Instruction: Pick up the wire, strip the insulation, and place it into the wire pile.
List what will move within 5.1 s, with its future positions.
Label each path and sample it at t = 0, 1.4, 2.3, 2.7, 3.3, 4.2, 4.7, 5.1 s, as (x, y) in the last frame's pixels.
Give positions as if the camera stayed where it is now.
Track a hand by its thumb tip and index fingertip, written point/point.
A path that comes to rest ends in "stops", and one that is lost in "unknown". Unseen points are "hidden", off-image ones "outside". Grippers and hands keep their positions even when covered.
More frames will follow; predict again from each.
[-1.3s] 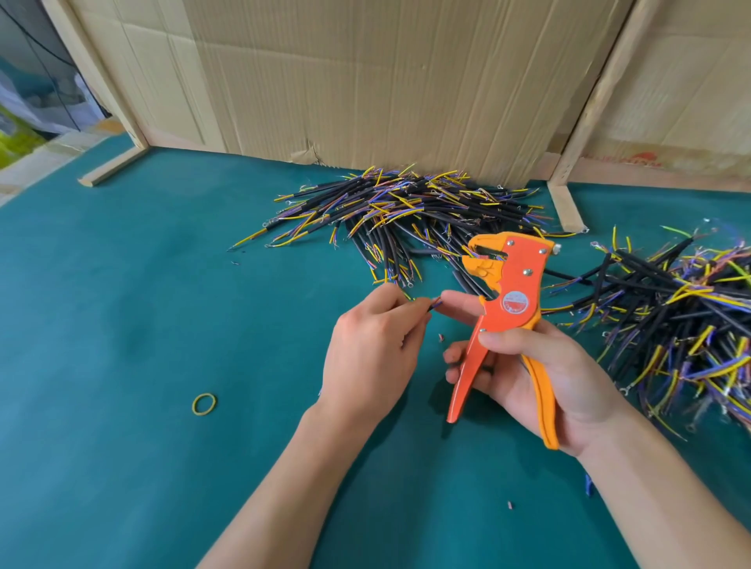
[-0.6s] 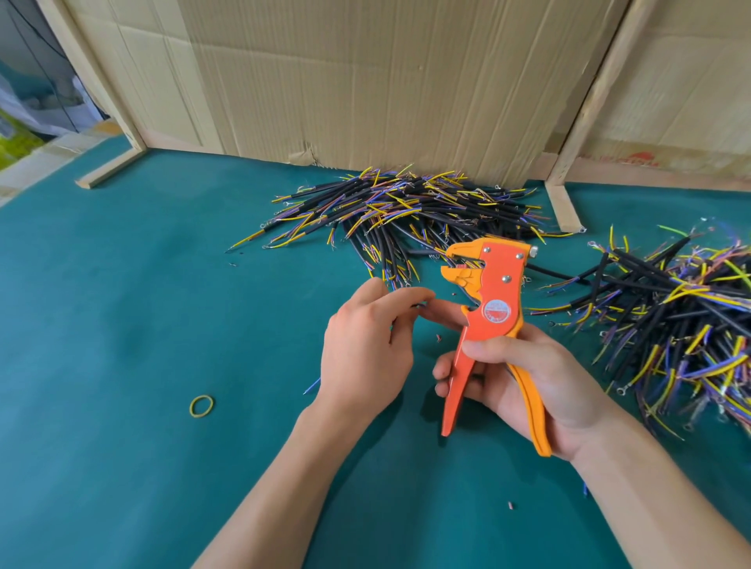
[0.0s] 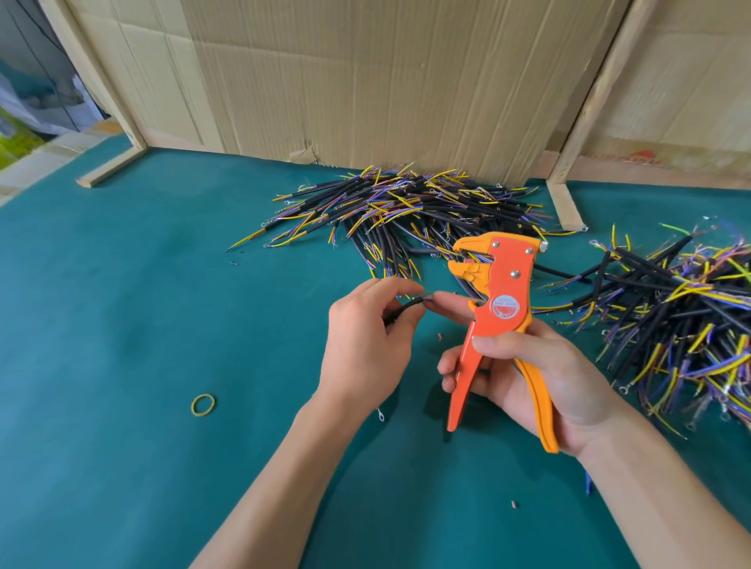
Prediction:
orange wire stripper: (503, 317) (490, 331) (494, 322) (513, 317) (498, 329) (506, 336) (506, 326) (526, 317)
black sleeved wire: (392, 317) (384, 315) (382, 314) (373, 325) (379, 332) (375, 339) (375, 340) (369, 340)
left hand: (415, 307)/(421, 293) (406, 295)/(410, 288) (410, 295)/(420, 284) (402, 286)/(398, 284) (412, 294)/(415, 297) (412, 298)/(420, 305) (411, 297)/(415, 307) (398, 291)/(402, 297)
right hand: (466, 344)/(431, 310) (447, 360)/(453, 366) (450, 326)/(474, 358) (482, 350)/(466, 340) (469, 367)/(454, 357) (470, 364)/(482, 380) (469, 333)/(492, 370) (495, 335)/(476, 336)

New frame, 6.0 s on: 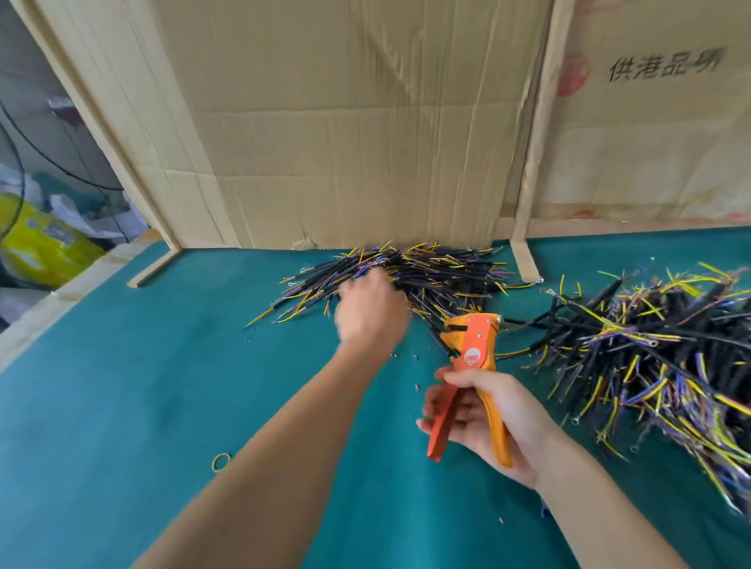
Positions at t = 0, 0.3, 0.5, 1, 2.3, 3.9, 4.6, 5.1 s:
orange wire stripper: (472, 363) (471, 363) (471, 364) (483, 355) (532, 328) (509, 332) (482, 345) (461, 354)
black sleeved wire: hidden hidden (357, 328) (422, 381) (418, 342) (390, 329) (332, 375) (368, 408)
left hand: (394, 295)/(380, 296) (368, 327)/(355, 340) (359, 343)/(352, 356) (409, 395)/(412, 391) (357, 368)/(368, 358) (326, 337)/(325, 341) (326, 329)/(341, 322) (399, 367)/(395, 362)
right hand: (441, 385)/(432, 380) (438, 382)/(430, 376) (440, 381)/(431, 375) (454, 373)/(429, 361) (518, 329)/(477, 314) (498, 334)/(459, 321) unknown

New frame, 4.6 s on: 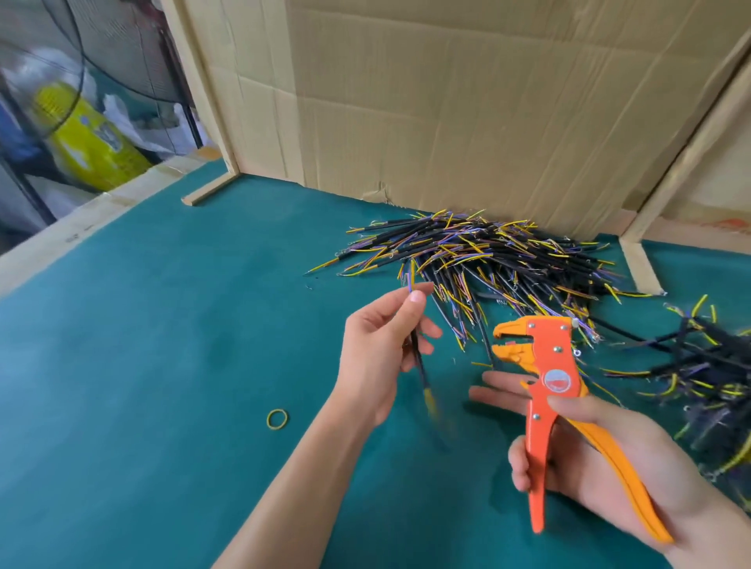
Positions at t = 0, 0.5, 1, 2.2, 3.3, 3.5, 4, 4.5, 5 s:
orange wire stripper: (628, 362) (600, 368) (599, 367) (570, 381) (570, 380) (568, 388) (563, 394) (568, 391) (570, 390)
black sleeved wire: (417, 352) (458, 401) (458, 404) (440, 392) (434, 400) (436, 399) (440, 360) stops
left hand: (420, 297)/(437, 293) (503, 362)/(496, 355) (500, 359)/(502, 354) (482, 356)/(480, 348) (479, 353)/(477, 344) (483, 355)/(481, 345) (483, 358)/(484, 347) (487, 361)/(487, 349) (490, 363)/(481, 357)

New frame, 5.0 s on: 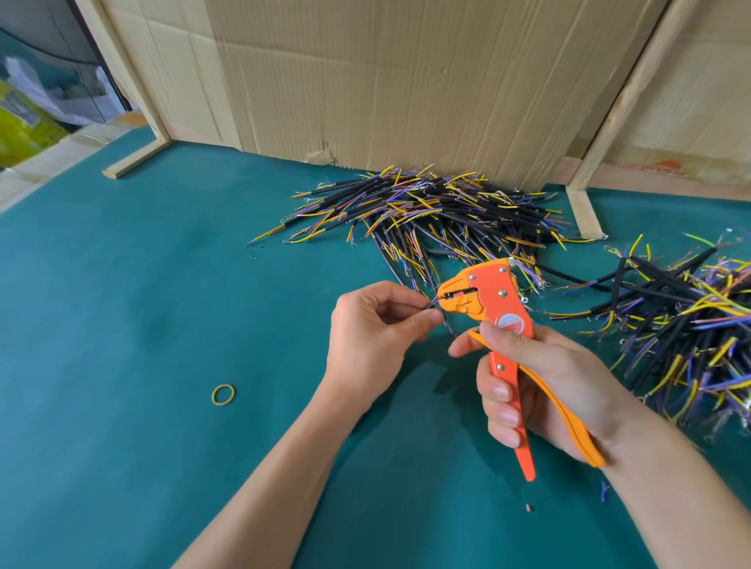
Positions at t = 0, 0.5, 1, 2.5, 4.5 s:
orange wire stripper: (510, 333) (518, 322) (511, 317) (507, 323) (537, 315)
left hand: (438, 317)/(428, 311) (428, 306)/(421, 310) (417, 296)/(417, 306) (413, 292)/(423, 307) (480, 190)/(459, 190)
right hand: (477, 328)/(448, 359) (496, 338)/(471, 340) (495, 337)/(455, 326) (479, 329)/(477, 354) (507, 338)/(478, 327)

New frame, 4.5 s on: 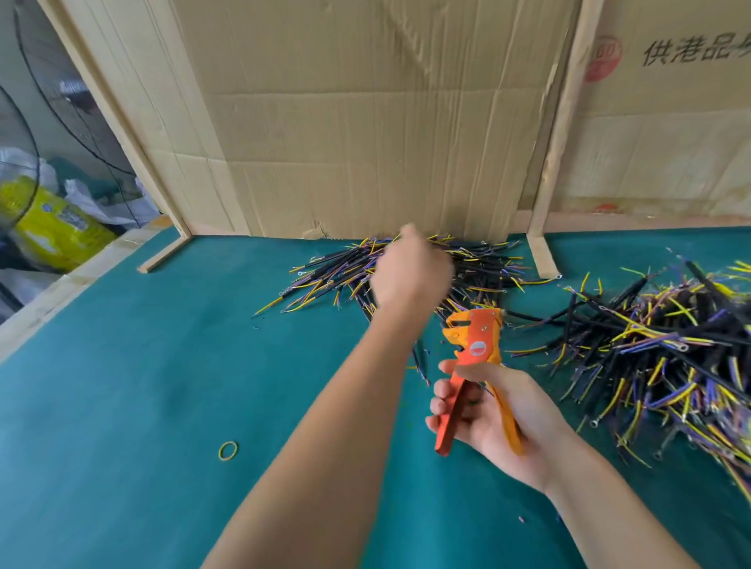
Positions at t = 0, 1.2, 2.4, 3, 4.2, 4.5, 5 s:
orange wire stripper: (476, 355) (531, 333) (453, 354) (441, 363) (449, 359) stops
black sleeved wire: hidden (444, 369) (384, 411) (379, 419) (379, 424) (380, 425) (386, 427)
left hand: (432, 254)/(418, 254) (410, 418)/(406, 420) (399, 379)/(403, 367) (405, 395)/(406, 354) (408, 394)/(402, 378) (406, 390)/(405, 380) (404, 390)/(401, 386)
right hand: (448, 378)/(436, 370) (519, 336)/(478, 330) (440, 383)/(407, 351) (427, 389)/(399, 369) (433, 380)/(405, 361) stops

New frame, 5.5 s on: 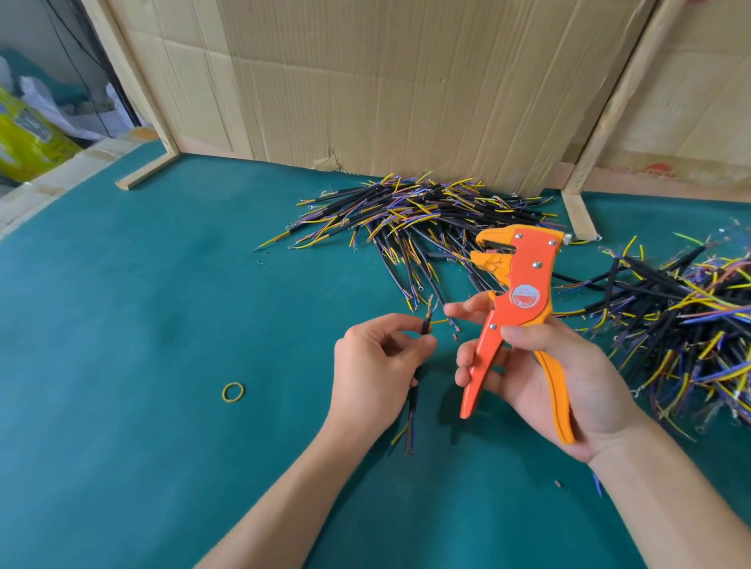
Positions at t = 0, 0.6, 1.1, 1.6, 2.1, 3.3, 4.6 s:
orange wire stripper: (522, 307) (498, 321) (488, 324) (489, 327) (492, 323) (485, 344) (493, 339)
black sleeved wire: (417, 378) (415, 382) (409, 374) (405, 364) (384, 354) (376, 345) (370, 344)
left hand: (430, 339)/(429, 336) (430, 343)/(427, 338) (423, 342)/(421, 340) (422, 343)/(420, 344) (414, 331)/(419, 330) (411, 320)/(416, 319) (400, 322)/(404, 315)
right hand: (499, 339)/(460, 309) (470, 349)/(443, 328) (462, 355)/(441, 334) (461, 360)/(438, 333) (467, 352)/(436, 331) (459, 375)/(430, 367) (472, 365)/(437, 359)

